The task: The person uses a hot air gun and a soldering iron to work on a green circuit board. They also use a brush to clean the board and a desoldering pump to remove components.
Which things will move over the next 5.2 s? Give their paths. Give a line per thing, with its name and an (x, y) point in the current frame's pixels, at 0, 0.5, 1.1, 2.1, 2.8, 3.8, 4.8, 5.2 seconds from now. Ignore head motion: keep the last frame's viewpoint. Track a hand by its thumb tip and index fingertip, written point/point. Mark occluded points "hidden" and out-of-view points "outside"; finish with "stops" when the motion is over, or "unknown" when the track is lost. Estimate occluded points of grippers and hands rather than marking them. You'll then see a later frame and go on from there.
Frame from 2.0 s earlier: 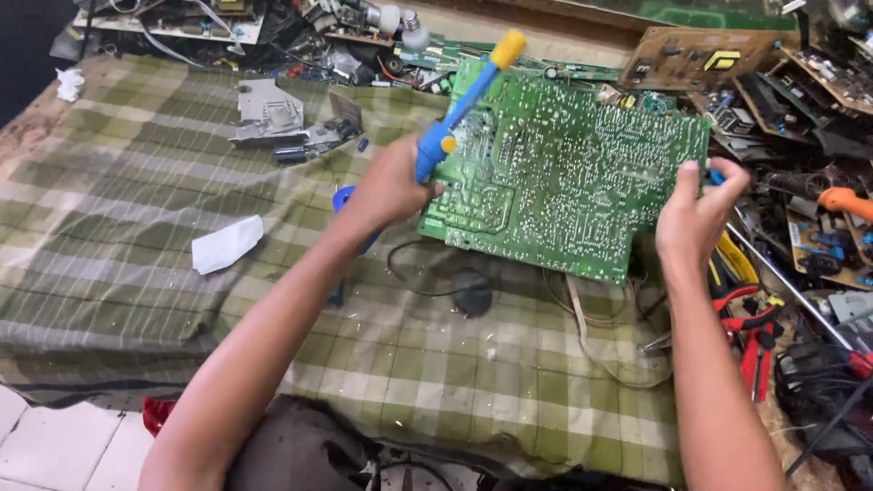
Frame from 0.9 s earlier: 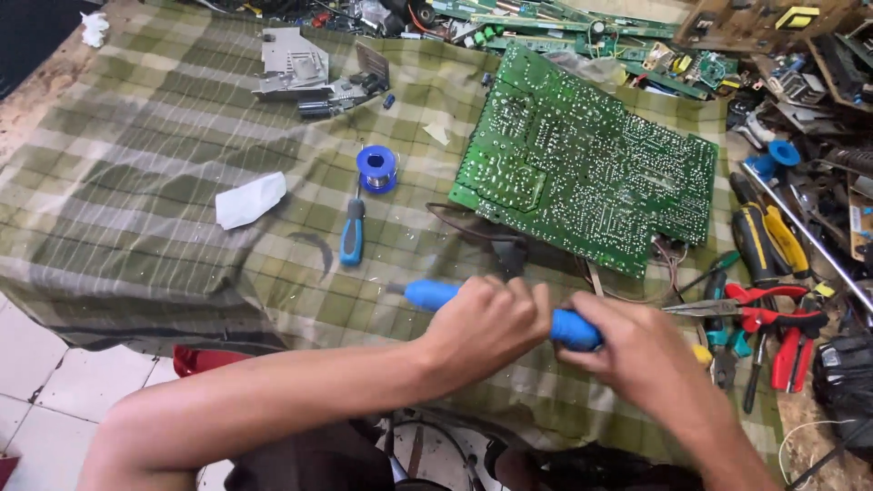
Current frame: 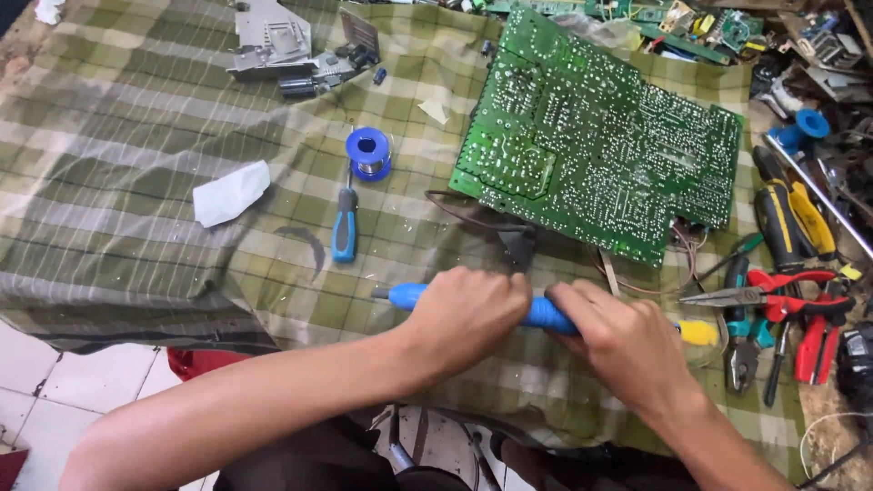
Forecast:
blue desoldering pump barrel: (471, 304) (479, 309) (478, 326) (474, 353) (416, 301) (409, 273) (442, 207) (318, 173)
blue pump plunger with spring and yellow cap: (634, 323) (634, 320) (652, 342) (652, 364) (722, 340) (690, 348) (659, 333) (608, 355)
left hand: (499, 297)/(500, 305) (502, 328)/(494, 328) (501, 335)/(490, 331) (494, 376)/(476, 381) (484, 328)/(453, 247) (414, 320)/(508, 291) (414, 229)/(456, 183) (236, 101)/(292, 112)
right hand: (544, 328)/(554, 297) (582, 302)/(564, 304) (582, 318)/(567, 314) (561, 364)/(563, 344) (658, 337)/(659, 309) (615, 375)/(628, 317) (602, 351)/(600, 316) (567, 361)/(557, 310)

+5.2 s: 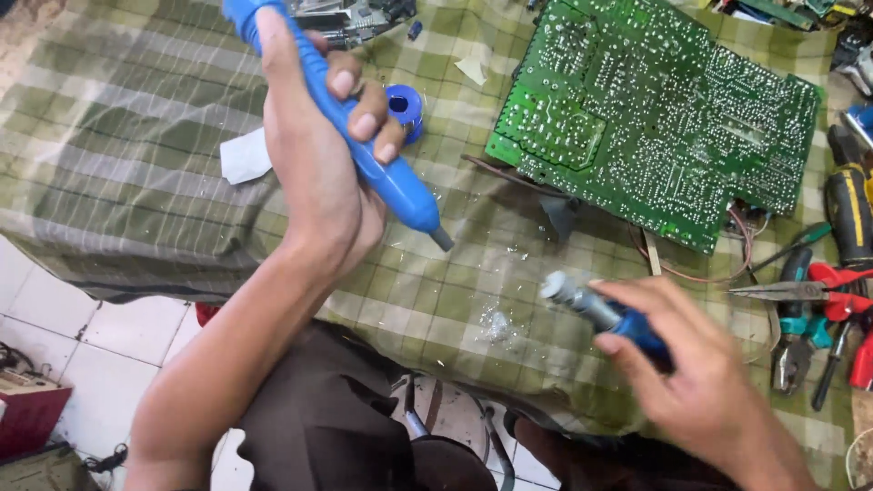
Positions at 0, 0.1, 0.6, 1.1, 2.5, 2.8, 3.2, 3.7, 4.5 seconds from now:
blue desoldering pump barrel: (348, 120) (346, 118) (370, 124) (365, 121) (381, 138) (389, 130) (490, 228) (437, 315) (530, 307)
blue pump plunger with spring and yellow cap: (652, 341) (623, 354) (624, 348) (621, 347) (613, 338) (627, 354) (761, 353) (725, 397) (808, 436)
left hand: (261, 26)/(322, 49) (256, 33)/(314, 54) (284, 40)/(338, 58) (278, 43)/(335, 60) (286, 62)/(372, 75) (279, 41)/(360, 66) (599, 341)/(680, 283) (508, 323)/(520, 320) (615, 373)/(574, 343)
right hand: (605, 344)/(596, 289) (577, 362)/(565, 298) (580, 354)/(568, 293) (574, 348)/(570, 289) (569, 334)/(552, 301) (582, 344)/(595, 294) (699, 349)/(685, 312) (593, 371)/(603, 350) (658, 409)/(678, 379)

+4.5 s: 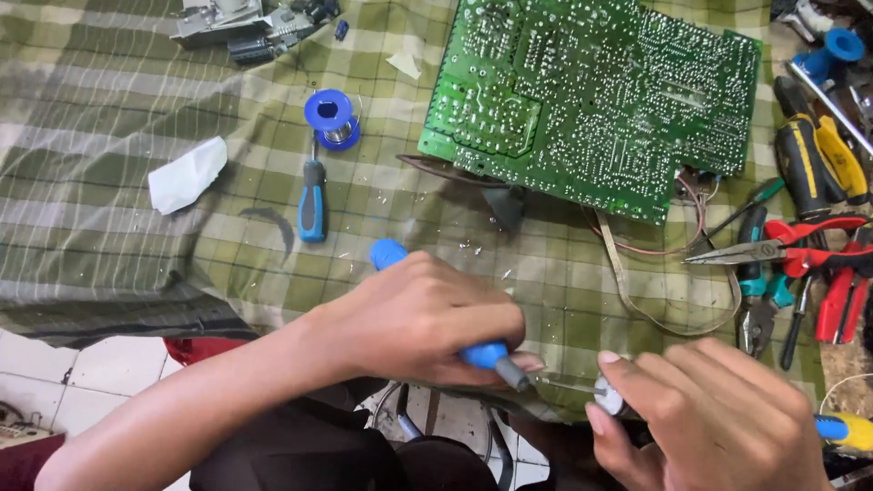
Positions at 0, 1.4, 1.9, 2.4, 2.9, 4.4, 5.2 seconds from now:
blue desoldering pump barrel: (443, 314) (416, 319) (415, 330) (428, 329) (435, 334) (365, 339) (369, 357)
blue pump plunger with spring and yellow cap: (730, 416) (695, 435) (688, 439) (693, 445) (700, 447) (622, 396) (653, 399)
left hand: (532, 375)/(493, 345) (517, 343)/(475, 334) (510, 352)/(475, 336) (538, 352)/(469, 352) (541, 351)/(478, 356) (444, 308)/(439, 346) (445, 343)/(445, 376)
right hand: (586, 403)/(606, 369) (584, 411)/(606, 363) (575, 408)/(599, 375) (599, 434)/(621, 390) (599, 433)/(620, 380) (514, 375)/(535, 360) (545, 403)/(551, 394)

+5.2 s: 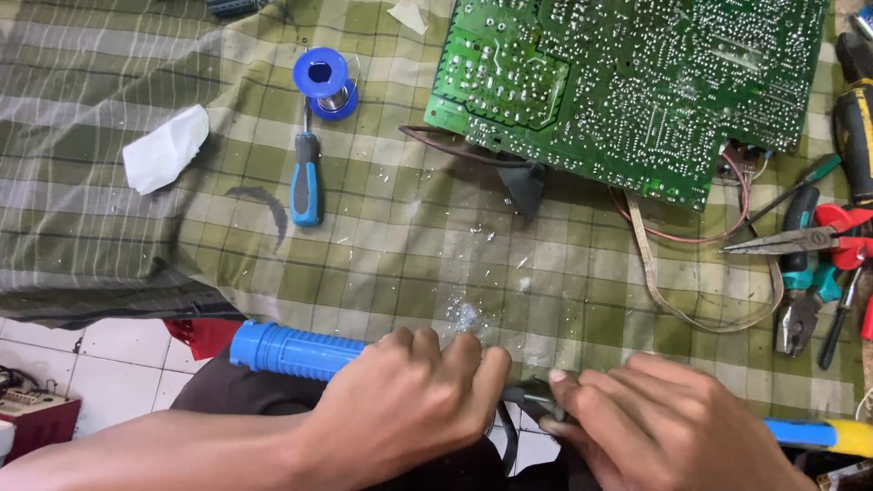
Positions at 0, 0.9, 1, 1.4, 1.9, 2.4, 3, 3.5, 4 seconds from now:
blue desoldering pump barrel: (371, 366) (382, 366) (348, 340) (378, 334) (381, 338) (380, 339) (381, 352) (379, 334) (375, 339)
blue pump plunger with spring and yellow cap: (696, 420) (682, 426) (729, 421) (742, 431) (725, 426) (716, 423) (696, 423) (724, 432) (726, 442)
left hand: (456, 349)/(457, 386) (474, 341)/(469, 382) (425, 324)/(442, 328) (478, 324)/(453, 348) (459, 325)/(449, 357) (463, 330)/(450, 356) (468, 340)/(467, 369) (493, 333)/(448, 354) (481, 330)/(446, 363)
right hand: (568, 416)/(575, 406) (527, 415)/(552, 388) (597, 397)/(600, 379) (590, 430)/(609, 394) (583, 411)/(603, 390) (576, 409)/(603, 395) (555, 421)/(574, 401) (576, 418)/(609, 402) (574, 423)/(599, 403)

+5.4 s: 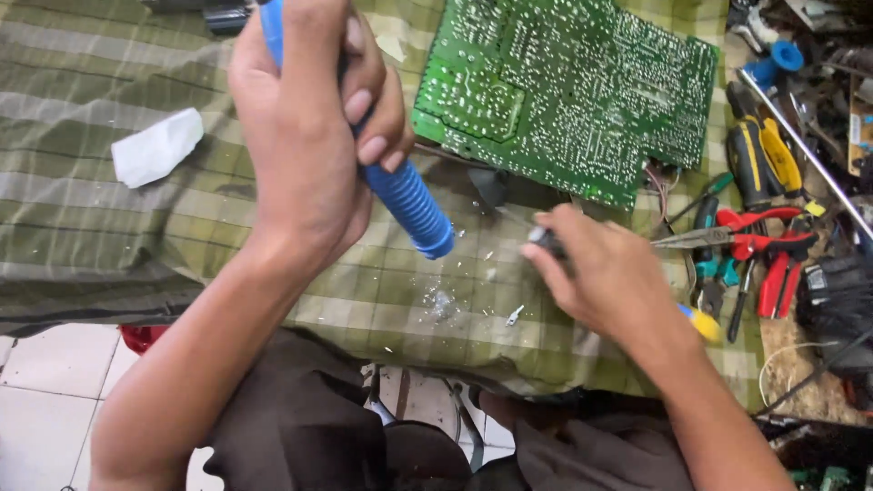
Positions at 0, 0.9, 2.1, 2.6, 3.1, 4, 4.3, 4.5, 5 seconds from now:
blue desoldering pump barrel: (352, 130) (365, 150) (508, 251) (485, 256) (511, 321) (435, 211) (415, 250) (445, 249) (459, 239)
blue pump plunger with spring and yellow cap: (607, 270) (567, 289) (539, 295) (539, 295) (539, 295) (588, 280) (626, 254) (636, 260) (668, 236)
small lump of solder: (514, 315) (548, 292) (563, 268) hidden hidden hidden hidden hidden hidden
left hand: outside/(353, 63) (379, 8)/(361, 105) (554, 291)/(552, 271) (568, 331)/(579, 292) (522, 349)/(553, 352) (499, 226)/(473, 210) (506, 269)/(496, 239) (537, 267)/(518, 241) (561, 253)/(545, 204)
right hand: (534, 251)/(549, 236) (553, 301)/(547, 289) (553, 279)/(572, 266) (590, 239)/(597, 227) unknown

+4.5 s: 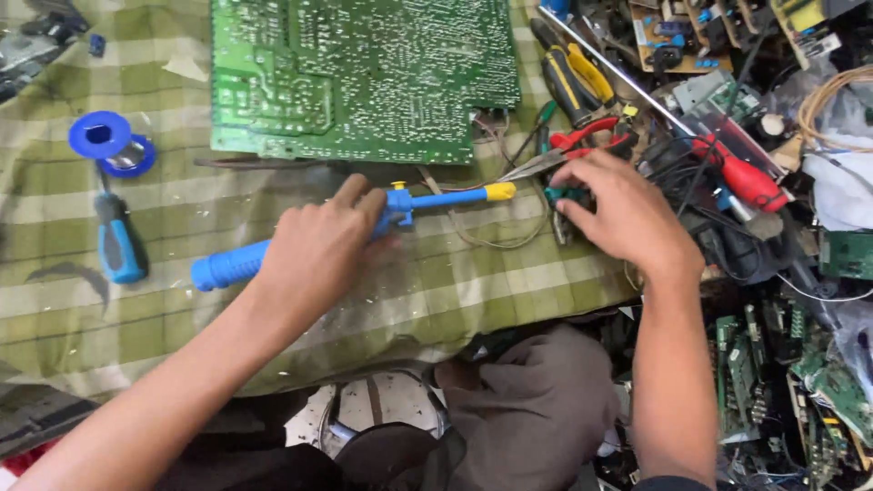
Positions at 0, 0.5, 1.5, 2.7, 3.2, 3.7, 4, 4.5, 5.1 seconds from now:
blue desoldering pump barrel: (293, 250) (284, 235) (104, 224) (86, 248) (114, 244) (98, 246) (122, 247) (105, 246) (12, 238)
blue pump plunger with spring and yellow cap: (430, 200) (460, 170) (176, 113) outside outside outside outside outside outside
small black brush: (557, 218) (557, 218) (384, 228) (375, 328) (291, 369) (313, 287) (339, 320) (274, 233) hidden
left hand: (393, 236)/(364, 218) (398, 216)/(371, 175) (247, 170)/(197, 158) (220, 195)/(147, 199) (227, 195)/(166, 190) (220, 196)/(155, 189) (234, 196)/(173, 194) (224, 197)/(174, 194) (112, 146)/(63, 146)
right hand: (564, 202)/(557, 184) (627, 157)/(617, 126) (420, 251)/(409, 238) (402, 315)/(404, 315) (335, 351)/(311, 338) (341, 290)/(342, 277) (363, 292)/(366, 291) (334, 243)/(327, 257) (196, 278)/(210, 272)

